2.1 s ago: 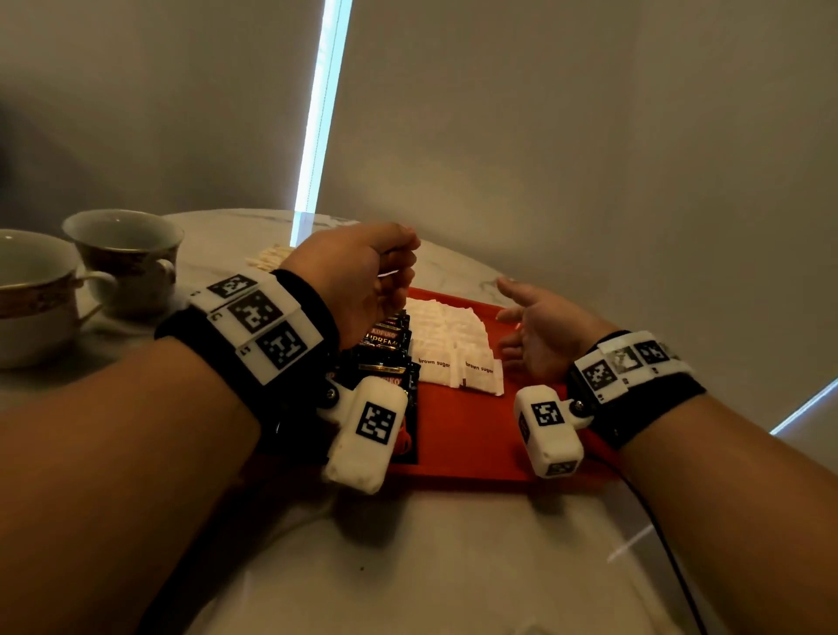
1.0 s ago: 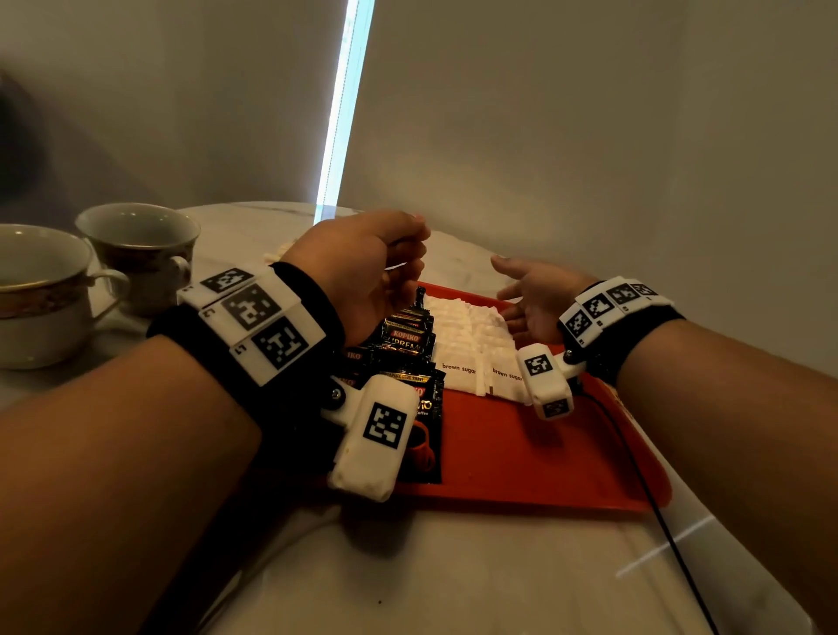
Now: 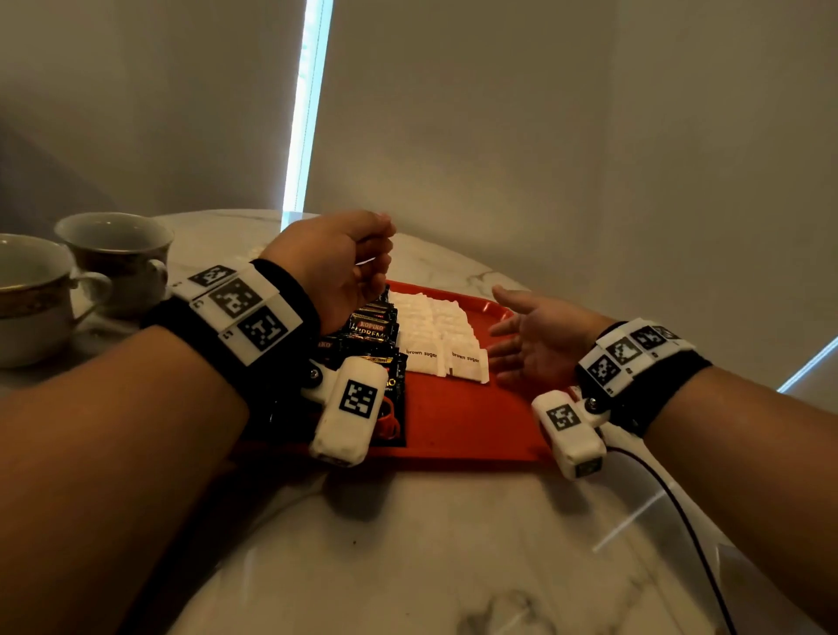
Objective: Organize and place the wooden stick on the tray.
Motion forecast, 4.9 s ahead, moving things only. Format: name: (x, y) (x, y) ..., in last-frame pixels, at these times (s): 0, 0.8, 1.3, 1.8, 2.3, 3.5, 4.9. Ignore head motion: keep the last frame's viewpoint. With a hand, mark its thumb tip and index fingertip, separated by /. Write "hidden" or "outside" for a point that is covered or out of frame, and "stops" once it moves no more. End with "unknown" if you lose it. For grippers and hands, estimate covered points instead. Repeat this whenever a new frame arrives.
bundle of wooden stir sticks: hidden (546, 333) (546, 333) (534, 318) (546, 311) (462, 240) (477, 241)
left hand: (390, 220)/(396, 231) (411, 236)/(417, 249) (407, 233)/(414, 247) (398, 230)/(406, 245) (398, 230)/(406, 245) (457, 230)/(443, 261) (448, 221)/(450, 241)
right hand: (488, 289)/(486, 334) (540, 363)/(542, 372) (543, 335)/(567, 332) (522, 347)/(547, 353) (542, 331)/(564, 342) (437, 259)/(405, 276) (449, 284)/(431, 280)

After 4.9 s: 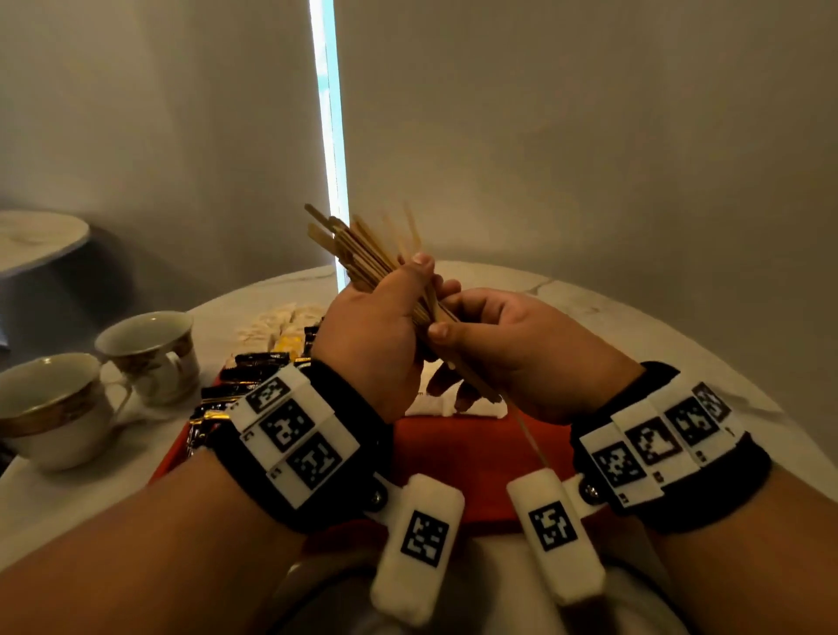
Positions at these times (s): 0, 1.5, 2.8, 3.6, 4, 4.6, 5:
bundle of wooden stir sticks: (399, 291) (428, 327) (453, 353) (441, 345) (405, 319) (396, 294) (366, 203)
left hand: (423, 256)/(434, 276) (446, 293)/(460, 299) (467, 292)/(491, 323) (473, 309)/(479, 306) (448, 284)/(432, 293) (444, 267)/(442, 277) (402, 142)/(421, 186)
right hand: (428, 330)/(418, 325) (457, 304)/(449, 291) (467, 299)/(445, 312) (472, 289)/(436, 281) (417, 397)/(417, 317) (437, 394)/(430, 380) (432, 286)/(426, 284)

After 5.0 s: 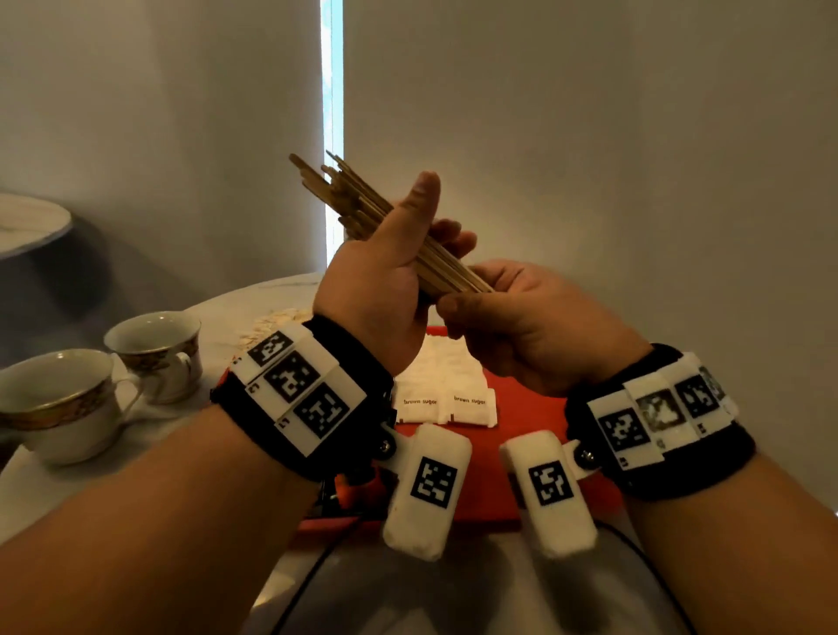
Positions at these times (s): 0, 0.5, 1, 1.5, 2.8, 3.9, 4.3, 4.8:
bundle of wooden stir sticks: (395, 233) (365, 161) (380, 195) (402, 216) (484, 227) (490, 259) (339, 171) (394, 190)
left hand: (434, 185)/(441, 219) (369, 92)/(383, 122) (431, 156)/(422, 175) (458, 185)/(450, 208) (460, 228)/(461, 216) (475, 256)/(477, 250) (345, 109)/(357, 134) (441, 150)/(433, 169)
right hand: (449, 308)/(441, 305) (607, 145)/(505, 198) (561, 187)/(457, 253) (544, 182)/(425, 225) (807, 71)/(704, 54) (544, 113)/(493, 114) (621, 154)/(505, 205) (568, 178)/(433, 233)

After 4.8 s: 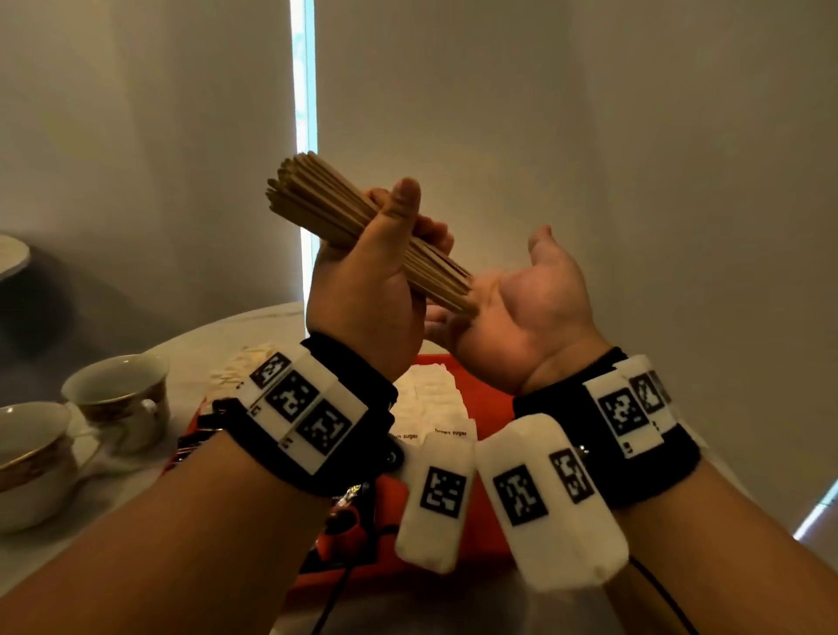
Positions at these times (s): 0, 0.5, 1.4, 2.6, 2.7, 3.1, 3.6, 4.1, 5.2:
bundle of wooden stir sticks: (367, 233) (400, 253) (471, 314) (487, 332) (489, 333) (487, 328) (481, 325) (481, 325) (519, 265)
left hand: (412, 195)/(405, 214) (454, 230)/(443, 247) (519, 342)/(506, 331) (541, 356)/(521, 341) (542, 357)/(525, 344) (542, 360)/(524, 336) (527, 347)/(513, 341) (524, 351)/(510, 333) (359, 160)/(401, 164)
right hand: (534, 216)/(408, 269) (515, 236)/(413, 284) (450, 258)/(450, 259) (506, 195)/(459, 240) (467, 233)/(436, 259) (448, 255)/(436, 264) (490, 205)/(435, 235) (562, 190)/(446, 205) (546, 203)/(562, 237)

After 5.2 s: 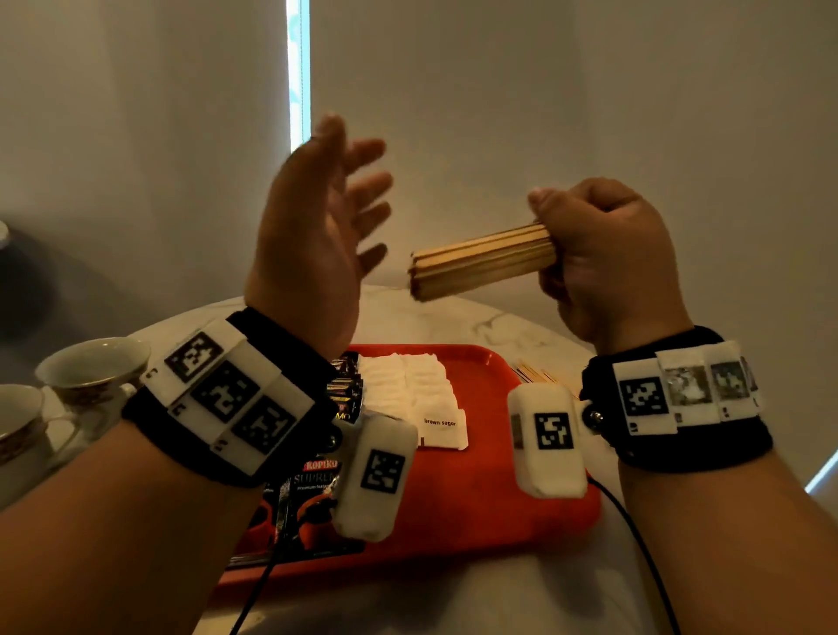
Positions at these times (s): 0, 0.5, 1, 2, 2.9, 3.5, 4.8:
bundle of wooden stir sticks: (513, 253) (466, 258) (467, 263) (474, 264) (475, 210) (506, 297) (472, 380)
right hand: (542, 189)/(558, 225) (480, 191)/(492, 230) (485, 203)/(495, 240) (494, 198)/(509, 235) (482, 190)/(442, 195) (479, 282)/(480, 288) (453, 388)/(481, 373)

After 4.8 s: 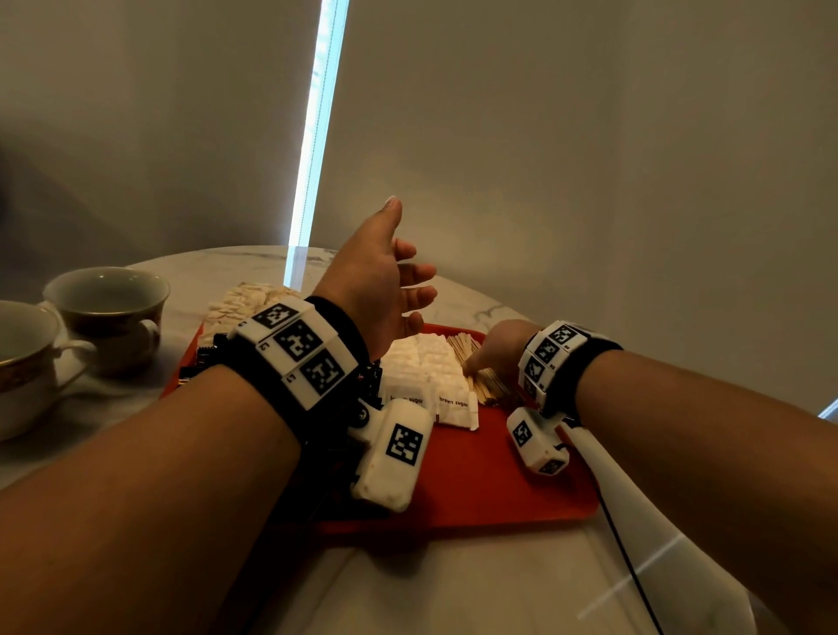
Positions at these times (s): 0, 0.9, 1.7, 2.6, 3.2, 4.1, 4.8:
bundle of wooden stir sticks: hidden (549, 385) (545, 381) (591, 354) (493, 298) (529, 115) (491, 144)
left hand: (396, 200)/(426, 253) (397, 205)/(425, 253) (393, 198)/(422, 248) (406, 209)/(427, 254) (509, 290)/(507, 289) (481, 59)/(506, 109) (500, 123)/(507, 149)
right hand: (462, 371)/(487, 360) (539, 401)/(574, 400) (549, 401)/(570, 407) (562, 362)/(568, 353) (458, 332)/(447, 312) (602, 149)/(538, 186) (592, 212)/(474, 240)

